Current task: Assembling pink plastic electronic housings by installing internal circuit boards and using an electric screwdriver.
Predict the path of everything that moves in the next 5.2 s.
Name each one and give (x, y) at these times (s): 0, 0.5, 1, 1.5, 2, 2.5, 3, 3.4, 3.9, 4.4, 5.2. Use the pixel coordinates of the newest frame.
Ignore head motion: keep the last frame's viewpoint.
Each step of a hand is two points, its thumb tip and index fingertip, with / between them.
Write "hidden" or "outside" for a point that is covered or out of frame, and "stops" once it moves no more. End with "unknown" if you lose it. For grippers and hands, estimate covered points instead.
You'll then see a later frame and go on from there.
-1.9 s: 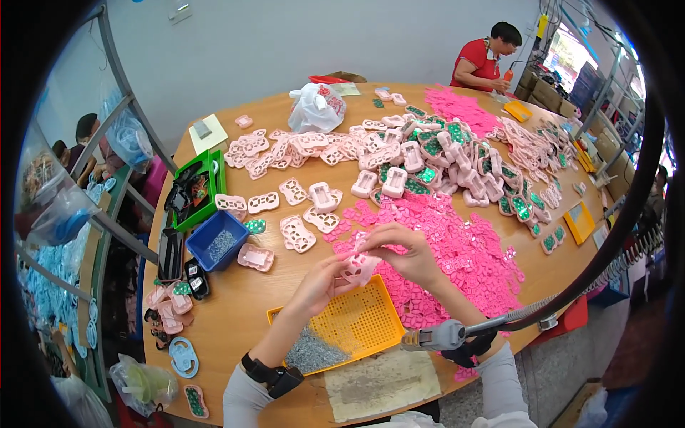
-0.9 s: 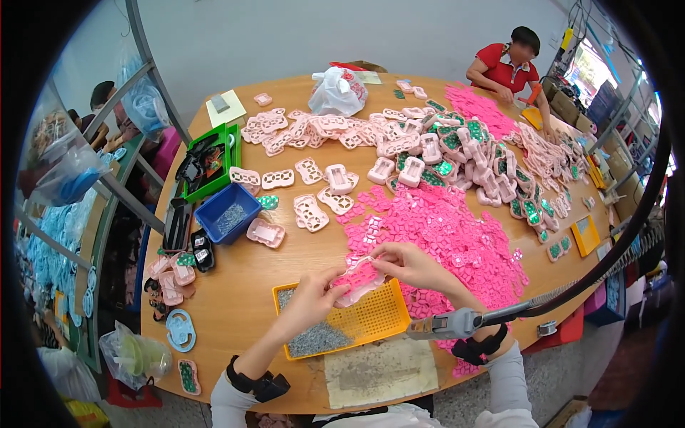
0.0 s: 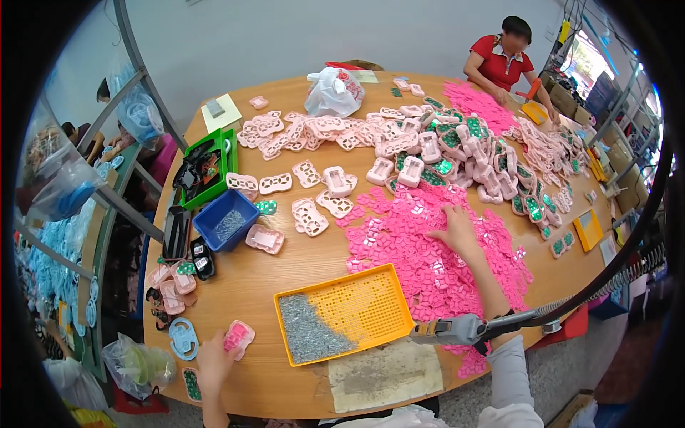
pale pink faceplate: (314, 219) (312, 218) (292, 213) (357, 263) (354, 274) (248, 298) stops
pale pink faceplate: (302, 217) (302, 217) (302, 217) (302, 217) (302, 217) (302, 217) (285, 212) (311, 198) (356, 215) (376, 260) (340, 378)
bright pink button insert: hidden (431, 205) (402, 223) (361, 259) (355, 280) (247, 295) (248, 297) stops
bright pink button insert: hidden hidden hidden hidden hidden hidden (442, 209) (405, 208) (372, 217) (374, 261) (340, 376)
left hand: (239, 350)/(224, 334) (318, 227)/(297, 203) (298, 223)/(290, 195) (351, 238)/(359, 235) (352, 293)/(358, 279) (246, 300)/(240, 285) (294, 224)/(285, 190) (298, 190)/(297, 185) (355, 212)/(359, 201) (361, 252)/(365, 245) (353, 323)/(342, 307)
right hand: (432, 232)/(443, 208) (426, 221)/(429, 199) (390, 228)/(393, 212) (357, 257)/(356, 234) (356, 271)/(351, 265) (428, 225)/(428, 210) (438, 210)/(434, 206) (396, 214)/(391, 207) (374, 220)/(378, 211) (379, 252)/(377, 242) (420, 235)/(424, 223)

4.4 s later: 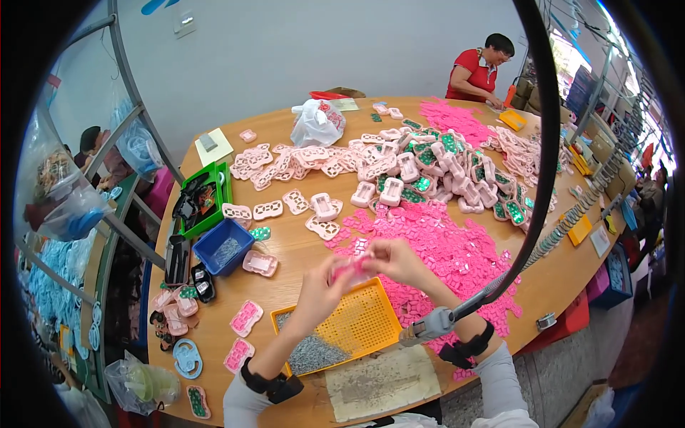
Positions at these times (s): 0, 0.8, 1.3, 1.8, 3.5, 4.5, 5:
pale pink faceplate: (352, 269) (329, 380) stops
pale pink faceplate: (322, 227) (322, 227) (312, 229) (298, 245) (383, 380) stops
pale pink faceplate: (333, 209) (333, 209) (333, 209) (333, 209) (333, 209) (303, 243) (332, 266)
bright pink button insert: (350, 270) (328, 379) stops
bright pink button insert: hidden (404, 240) (387, 234) (370, 233) (386, 378) (379, 378) (379, 378)
bright pink button insert: hidden hidden hidden hidden hidden (372, 223) (361, 232)
left hand: (343, 266)/(348, 260) (344, 334)/(333, 322) (314, 234)/(299, 217) (306, 244)/(296, 225) (377, 385)/(374, 372) (290, 242)/(291, 245) (340, 273)/(318, 241)
right hand: (362, 266)/(359, 258) (403, 250)/(406, 238) (401, 240)/(402, 226) (387, 241)/(379, 235) (378, 242)/(375, 226) (387, 223)/(380, 213) (371, 230)/(367, 222)

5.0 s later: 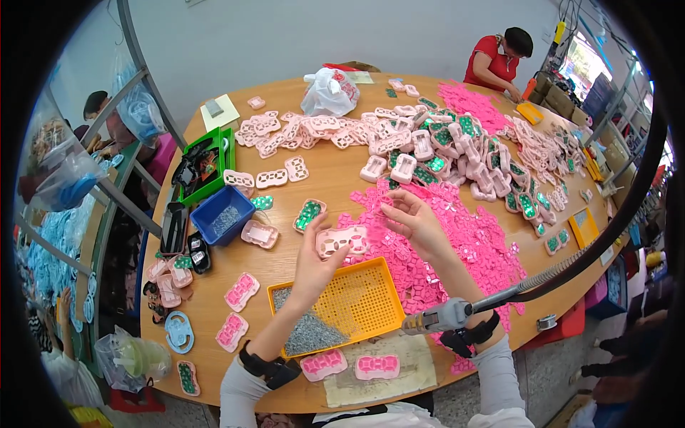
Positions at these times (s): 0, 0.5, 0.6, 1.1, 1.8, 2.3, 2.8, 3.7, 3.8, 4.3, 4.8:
pale pink faceplate: (342, 242) (347, 241) (346, 237) (351, 237) (334, 272) (336, 283) (272, 376) stops
pink housing with green circuit board: (310, 216) (310, 216) (310, 216) (310, 216) (310, 216) (310, 216) (310, 216) (301, 294) (307, 319) (364, 395) (395, 389)
bright pink button insert: (377, 208) (365, 228) (357, 229) (351, 240) (335, 276) (337, 287) (274, 376) stops
left hand: (348, 250)/(327, 214) (358, 253)/(343, 221) (357, 249)/(339, 220) (348, 238)/(339, 220) (331, 280)/(330, 271) (332, 290)/(329, 278) (268, 384)/(259, 371) (292, 285)/(264, 250) (293, 307)/(263, 272) (365, 415)/(342, 380) (394, 416)/(378, 387)
right hand: (386, 207)/(382, 198) (369, 219)/(367, 208) (373, 212)/(373, 201) (363, 230)/(371, 219) (348, 267)/(346, 259) (351, 277)/(345, 263) (440, 275)/(436, 263) (387, 382)/(389, 351) (388, 382)/(391, 350) (387, 409)/(390, 358) (401, 417)/(400, 365)

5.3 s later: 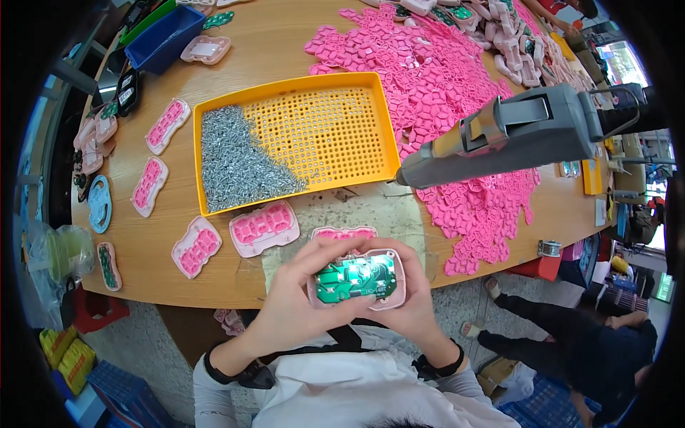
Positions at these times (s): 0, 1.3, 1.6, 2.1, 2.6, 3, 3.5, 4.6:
pink housing with green circuit board: (356, 279) (341, 241) (335, 237) (316, 225) (317, 224) (311, 223) (309, 223) (335, 273)
left hand: (366, 306)/(364, 240) (347, 262)/(335, 205) (332, 253)/(321, 204) (321, 241)/(294, 184) (320, 238)/(290, 182) (315, 237)/(286, 184) (309, 232)/(284, 186) (321, 297)/(323, 248)
right hand: (354, 318)/(376, 243) (360, 256)/(361, 193) (347, 244)/(350, 182) (333, 246)/(338, 175) (330, 236)/(335, 172) (324, 233)/(326, 176) (317, 229)/(323, 166) (371, 294)/(379, 244)

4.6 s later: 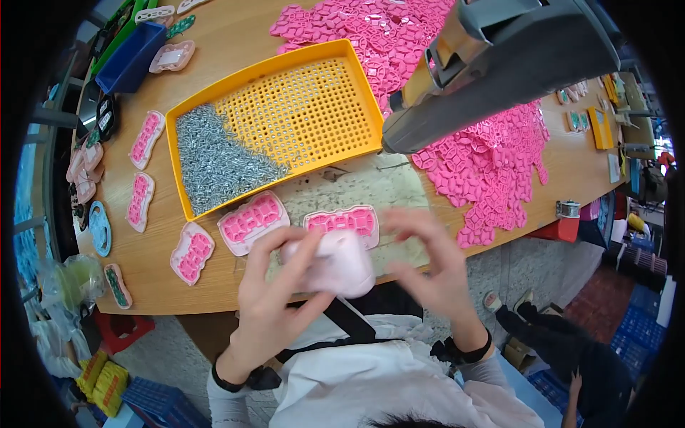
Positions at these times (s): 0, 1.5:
pink housing with green circuit board: (330, 263) (352, 237)
left hand: (323, 289)/(315, 236) (336, 262)/(365, 237)
right hand: (377, 281)/(378, 224) (372, 252)/(361, 210)

